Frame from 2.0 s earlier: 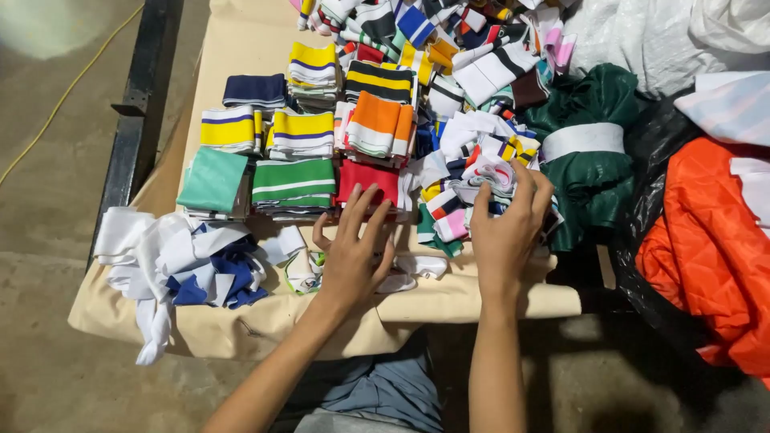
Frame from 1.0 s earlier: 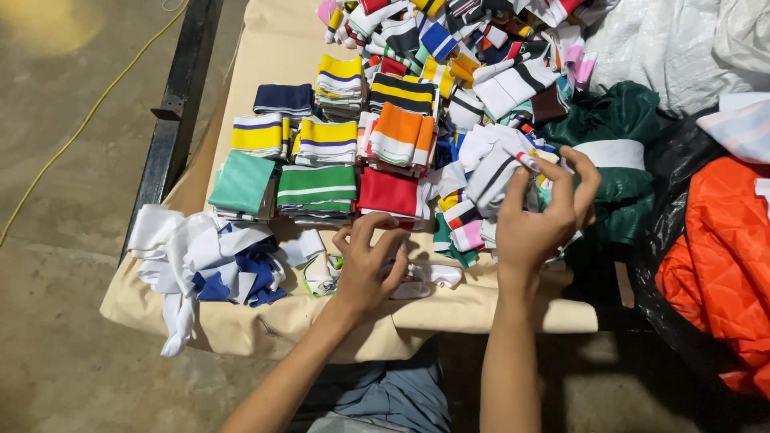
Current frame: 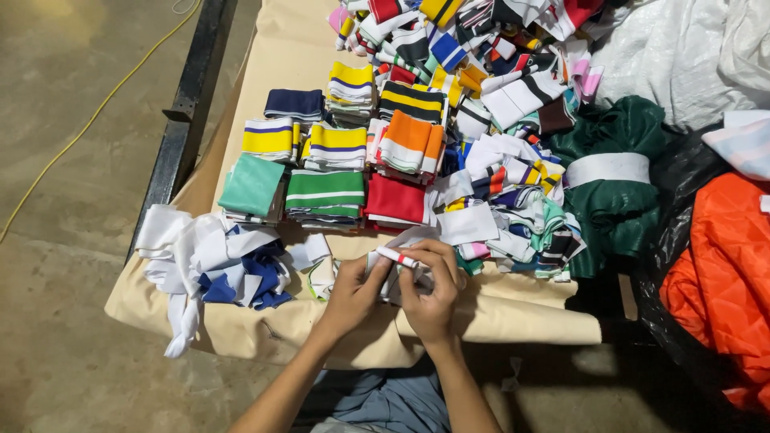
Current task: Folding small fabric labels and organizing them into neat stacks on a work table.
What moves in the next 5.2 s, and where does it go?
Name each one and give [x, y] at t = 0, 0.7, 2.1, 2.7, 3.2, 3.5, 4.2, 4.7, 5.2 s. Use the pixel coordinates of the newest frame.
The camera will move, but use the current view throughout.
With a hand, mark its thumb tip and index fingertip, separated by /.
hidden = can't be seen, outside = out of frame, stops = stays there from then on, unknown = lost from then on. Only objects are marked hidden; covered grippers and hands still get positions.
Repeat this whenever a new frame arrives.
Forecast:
white fabric label with red stripe: [399, 259] [393, 246] [370, 247] [382, 246] [381, 256] [364, 250] [354, 250] [361, 252] [367, 247]
long white fabric strip with black stripe: [407, 277] [393, 277] [485, 226] [472, 229] stops
left hand: [388, 259]/[381, 288] [374, 243]/[379, 276] [350, 244]/[356, 236] [372, 231]/[383, 218] [376, 227]/[392, 221] [350, 219]/[366, 209] [324, 211]/[338, 201] [328, 215]/[345, 203] [348, 214]/[359, 199]
right hand: [405, 261]/[404, 253] [401, 255]/[400, 248] [537, 201]/[552, 195] [391, 267]/[398, 252] [386, 268]/[402, 297] [386, 265]/[399, 301] [383, 266]/[390, 290] [384, 264]/[388, 280] [398, 255]/[385, 261]

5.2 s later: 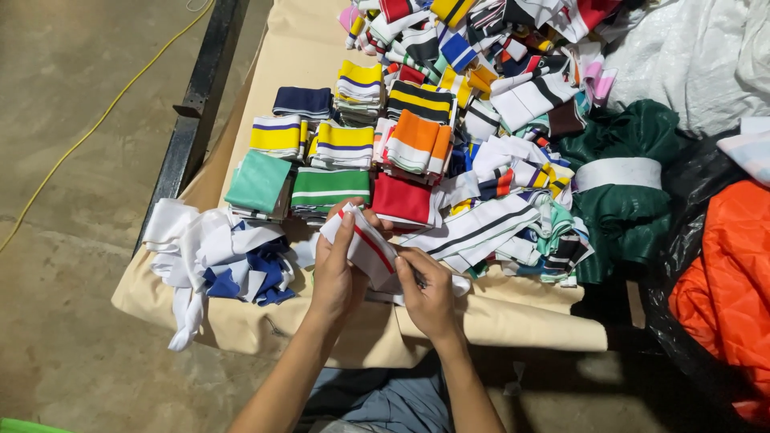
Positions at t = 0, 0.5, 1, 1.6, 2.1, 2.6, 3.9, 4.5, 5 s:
white fabric label with red stripe: [368, 247] [370, 252] [372, 251] [373, 262] [369, 261] [362, 261] [366, 249] stops
left hand: [349, 213]/[361, 199] [351, 212]/[373, 207] [329, 215]/[364, 204] [354, 233]/[388, 230] [330, 235]/[367, 232] [320, 236]/[355, 230] [359, 236]/[378, 233] [358, 237]/[378, 229] [363, 241]/[380, 224]
right hand: [399, 256]/[386, 261] [392, 258]/[386, 260] [390, 261]/[393, 279] [391, 261]/[391, 245] [402, 257]/[397, 246] [383, 270]/[384, 264] [366, 294]/[373, 278] [377, 278]/[371, 280] [376, 276]/[373, 276]

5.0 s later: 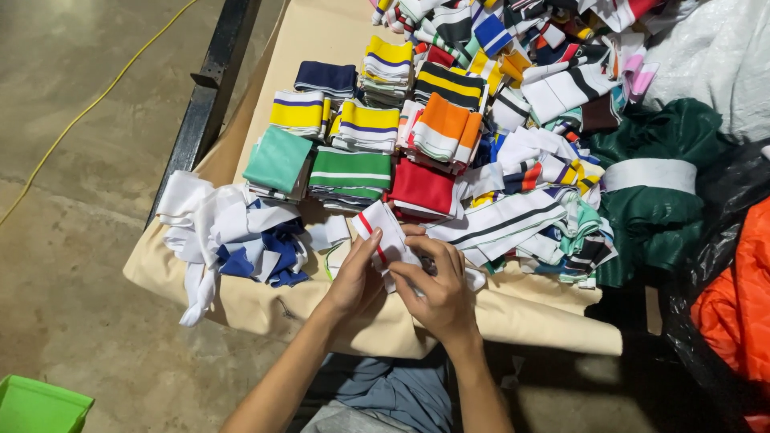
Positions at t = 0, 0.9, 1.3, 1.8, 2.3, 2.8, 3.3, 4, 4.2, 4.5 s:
white fabric label with red stripe: [384, 239] [381, 242] [376, 252] [397, 259] [423, 259] [424, 249] [423, 250] [414, 243] [405, 248] [352, 241]
left hand: [381, 229]/[399, 213] [385, 240]/[395, 205] [374, 232]/[387, 203] [394, 241]/[412, 218] [433, 270]/[448, 232] [415, 256]/[421, 210] [416, 255]/[421, 242] [418, 253]/[407, 240] [406, 255]/[396, 248] [349, 242]/[332, 233]
right hand: [394, 266]/[391, 267] [408, 261]/[429, 235] [397, 273]/[409, 277] [407, 265]/[409, 279] [437, 253]/[423, 263] [433, 254]/[420, 257] [429, 252]/[425, 239] [427, 248]/[431, 225] [420, 251]/[424, 227] [372, 238]/[373, 213]

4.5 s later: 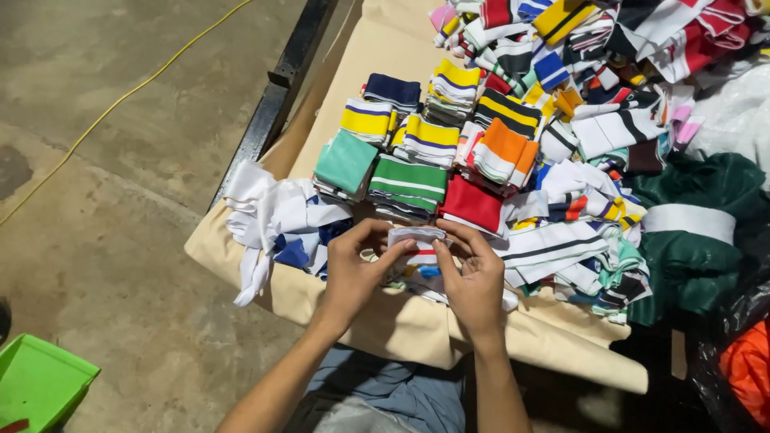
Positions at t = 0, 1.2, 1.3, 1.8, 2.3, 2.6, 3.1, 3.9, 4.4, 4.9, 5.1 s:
white fabric label with red stripe: [416, 244] [379, 122] [372, 115] [369, 114] [375, 115] [381, 118] [381, 116] [379, 125] stops
white fabric label with light blue patch: [426, 275] [426, 275] [426, 275] [426, 275] [426, 275] [426, 275] [426, 275] [459, 286] [454, 287] [448, 282] [452, 279]
left hand: [414, 245]/[399, 234] [363, 108]/[359, 93] [351, 106]/[347, 92] [357, 107]/[346, 95] [369, 105]/[353, 90] [379, 113]/[360, 99] [384, 111]/[361, 93] [455, 286]/[448, 272] [452, 292]/[457, 273] [457, 280]/[462, 264] [465, 291]/[467, 268]
right hand: [436, 244]/[440, 220] [394, 116]/[400, 97] [387, 105]/[391, 88] [381, 109]/[387, 92] [390, 118]/[392, 118] [399, 124]/[404, 126] [395, 125]/[395, 124] [463, 273]/[469, 265] [457, 289]/[458, 276] [458, 286]/[457, 277] [470, 284]/[469, 275]

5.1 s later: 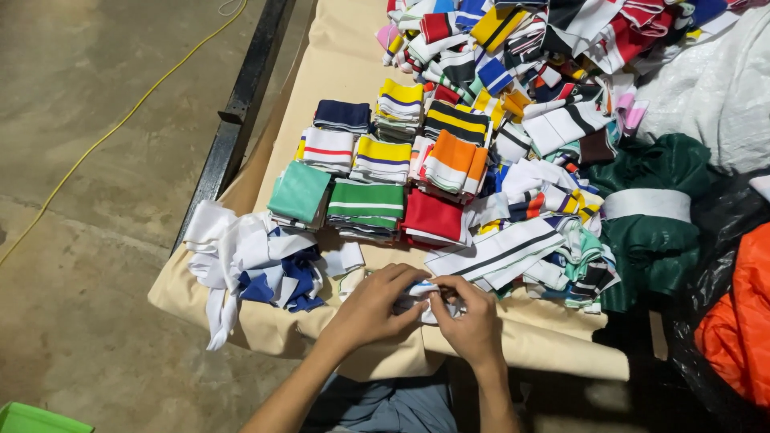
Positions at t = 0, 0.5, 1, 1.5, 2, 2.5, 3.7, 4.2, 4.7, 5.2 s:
long white fabric strip with black stripe: [499, 250] [499, 250] [499, 250] [499, 250] [499, 250] [499, 250] [505, 248] [493, 248] [427, 275] [416, 289]
white fabric label with light blue patch: [420, 290] [417, 285] [417, 291] [419, 286] [414, 278] [419, 281] [406, 266] [378, 259] stops
left hand: [428, 302]/[428, 278] [412, 291]/[411, 285] [389, 302]/[412, 283] [411, 283]/[419, 277] [391, 269]/[413, 251] [410, 279]/[417, 276] [423, 292]/[403, 295] [430, 300]/[430, 252] [412, 288]/[406, 280] [372, 277]/[368, 294]
right hand: [435, 294]/[432, 284] [424, 298]/[428, 277] [446, 290]/[436, 275] [444, 285]/[446, 270] [441, 282]/[440, 275] [443, 282]/[443, 279] [458, 273]/[452, 267] [454, 278]/[445, 270] [433, 287]/[443, 259] [460, 281]/[450, 264]

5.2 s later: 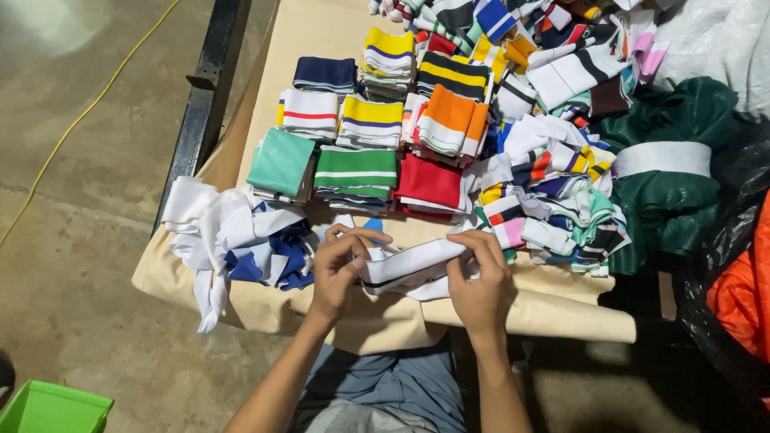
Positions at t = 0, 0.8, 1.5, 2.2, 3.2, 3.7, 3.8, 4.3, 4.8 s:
long white fabric strip with black stripe: [411, 265] [423, 265] [446, 259] [460, 272] [485, 289] [430, 268] [430, 266] [424, 268] [424, 269]
left hand: [363, 256]/[361, 273] [413, 266]/[418, 262] [398, 291]/[407, 287] [363, 278]/[367, 287] [401, 245]/[389, 201] [409, 258]/[421, 238] [412, 254]/[418, 242] [410, 247]/[411, 240] [418, 246]/[410, 249]
right hand: [459, 255]/[448, 238] [445, 263]/[448, 244] [490, 228]/[474, 217] [518, 262]/[533, 207] [553, 293]/[543, 296] [441, 250]/[458, 219] [436, 254]/[454, 219] [428, 256]/[438, 234] [428, 264]/[439, 248]

